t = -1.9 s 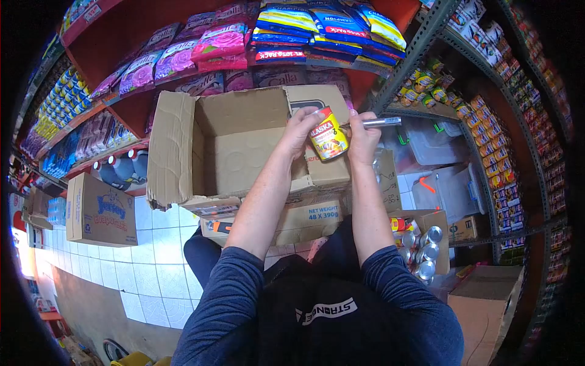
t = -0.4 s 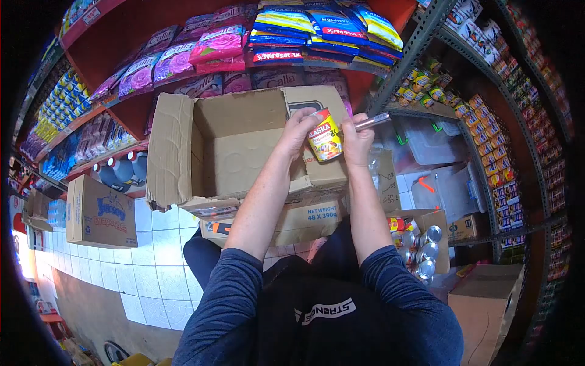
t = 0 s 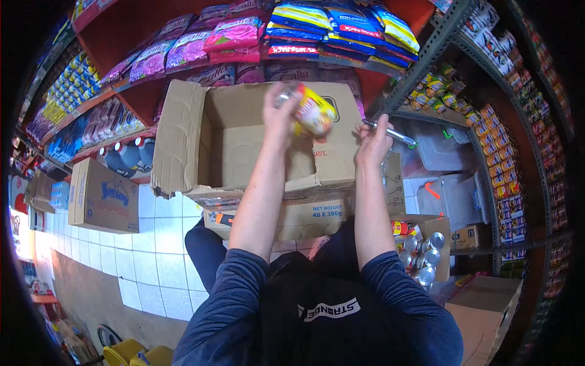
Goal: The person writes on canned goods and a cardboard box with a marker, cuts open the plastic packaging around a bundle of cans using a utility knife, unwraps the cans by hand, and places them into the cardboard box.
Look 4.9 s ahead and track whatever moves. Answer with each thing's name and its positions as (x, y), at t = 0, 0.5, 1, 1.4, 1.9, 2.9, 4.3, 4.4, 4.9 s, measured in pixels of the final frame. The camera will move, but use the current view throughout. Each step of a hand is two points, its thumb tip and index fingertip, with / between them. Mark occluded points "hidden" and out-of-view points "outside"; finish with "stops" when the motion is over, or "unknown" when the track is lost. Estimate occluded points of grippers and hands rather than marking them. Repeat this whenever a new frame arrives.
yellow and red Alaska milk can: (311, 111) (290, 134) hidden hidden hidden hidden (306, 143) stops
silver marker pen: (390, 133) (385, 130) (380, 130) (379, 129) (374, 127) stops
left hand: (298, 93)/(281, 85) (299, 125)/(280, 109) (326, 142)/(332, 131) (309, 145)/(317, 126) (320, 322)/(346, 288) outside outside outside outside
right hand: (386, 115)/(378, 123) (375, 114)/(370, 121) (368, 116)/(364, 122) (365, 115)/(363, 121) (358, 117)/(358, 125) stops

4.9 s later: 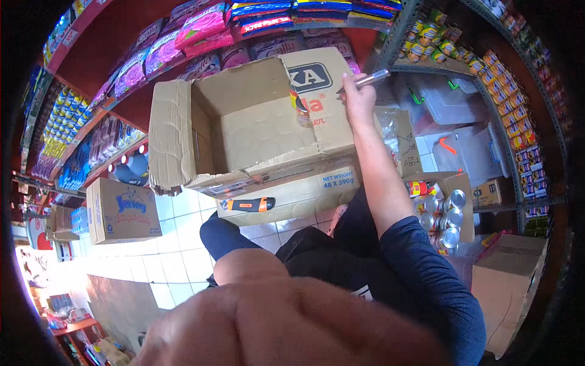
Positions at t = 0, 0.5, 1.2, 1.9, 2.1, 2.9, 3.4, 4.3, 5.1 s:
silver marker pen: (367, 81) (367, 80) (362, 80) (356, 80) (346, 94) (298, 183) (302, 185) (310, 183) (310, 183)
plastic-wrapped bundle of cans: (452, 220) (452, 220) (452, 220) (452, 220) (452, 220) (452, 220) (452, 220) (454, 216) (370, 222)
left hand: outside outside/(83, 291) unknown
right hand: (345, 76)/(348, 85) (344, 76)/(346, 87) (343, 74)/(345, 83) (338, 90)/(354, 67) (336, 112)/(345, 86) (309, 189)/(306, 182) (314, 190)/(318, 180) (444, 231)/(462, 229) (408, 223)/(411, 208)

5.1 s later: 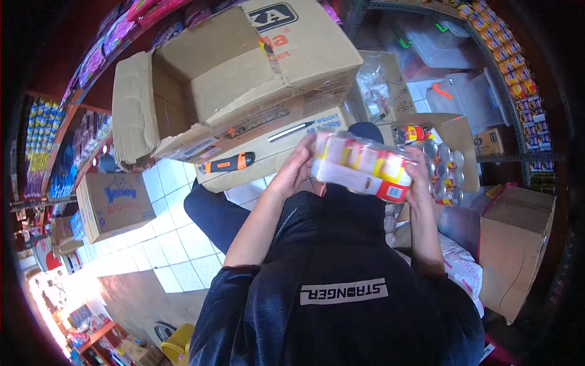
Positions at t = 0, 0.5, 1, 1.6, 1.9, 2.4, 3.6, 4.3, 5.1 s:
orange and black utility knife: (229, 164) (229, 164) (229, 164) (233, 162) (235, 163) (239, 161) (387, 149) (382, 155) (378, 166)
plastic-wrapped bundle of cans: (362, 167) (349, 149) (346, 142) (346, 143) (346, 143) (339, 144) (347, 143) (340, 146) (344, 142)
left hand: (314, 154)/(316, 139) (325, 166)/(319, 142) (322, 167)/(312, 135) (233, 169)/(222, 153) (234, 174)/(222, 157) (242, 172)/(231, 156) (343, 171)/(333, 123) (330, 174)/(319, 126) (340, 175)/(325, 121)
right hand: (406, 164)/(407, 148) (380, 118)/(378, 116) (377, 109)/(376, 105) (376, 111)/(378, 107) (375, 111)/(380, 106) (378, 111)/(385, 96) (390, 170)/(389, 150) (378, 171)/(384, 152) (380, 188)/(381, 161)

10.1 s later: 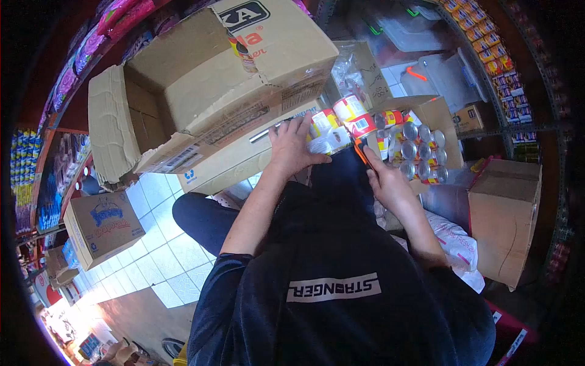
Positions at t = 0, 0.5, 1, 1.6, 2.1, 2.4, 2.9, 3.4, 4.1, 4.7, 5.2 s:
orange and black utility knife: (364, 157) (367, 162) (383, 150) (216, 173) (215, 163) (214, 162) (226, 161) stops
plastic-wrapped bundle of cans: (329, 131) (329, 130) (328, 129) (322, 128) (322, 127) (322, 126) (326, 127) (326, 128) (327, 133) (326, 129) (324, 142)
left hand: (326, 164)/(307, 113) (325, 162)/(307, 112) (325, 159)/(314, 117) (328, 154)/(328, 127) (326, 151)/(329, 127) (327, 150)/(329, 126) (330, 155)/(328, 126) (342, 150)/(318, 109) (333, 159)/(323, 113) (342, 144)/(340, 123) (329, 131)/(333, 125)
right hand: (371, 171)/(367, 146) (376, 181)/(373, 155) (380, 173)/(385, 140) (223, 176)/(227, 162) (218, 170)/(224, 156) (220, 170)/(220, 156) (239, 160)/(224, 146) (342, 119)/(335, 92) (331, 110)/(335, 105) (344, 96)/(346, 97) (341, 96)/(344, 96)

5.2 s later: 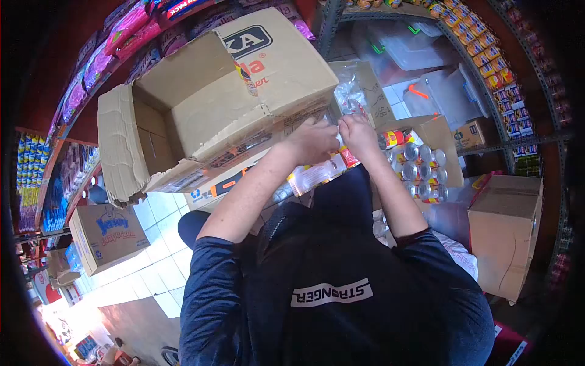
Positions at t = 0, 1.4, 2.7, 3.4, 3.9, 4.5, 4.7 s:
plastic-wrapped bundle of cans: (324, 168) (320, 161) (327, 156) stops
left hand: (329, 158)/(333, 151) (315, 209)/(321, 202) (340, 172)/(328, 134) (342, 172)/(324, 131) (342, 170)/(324, 132) (343, 169)/(330, 132) (342, 170)/(329, 131)
right hand: (341, 123)/(345, 122) (328, 137)/(342, 122) (353, 139)/(353, 129) (340, 128)/(348, 124) (377, 129)/(374, 128) (375, 190)/(377, 190) (400, 127)/(401, 117)

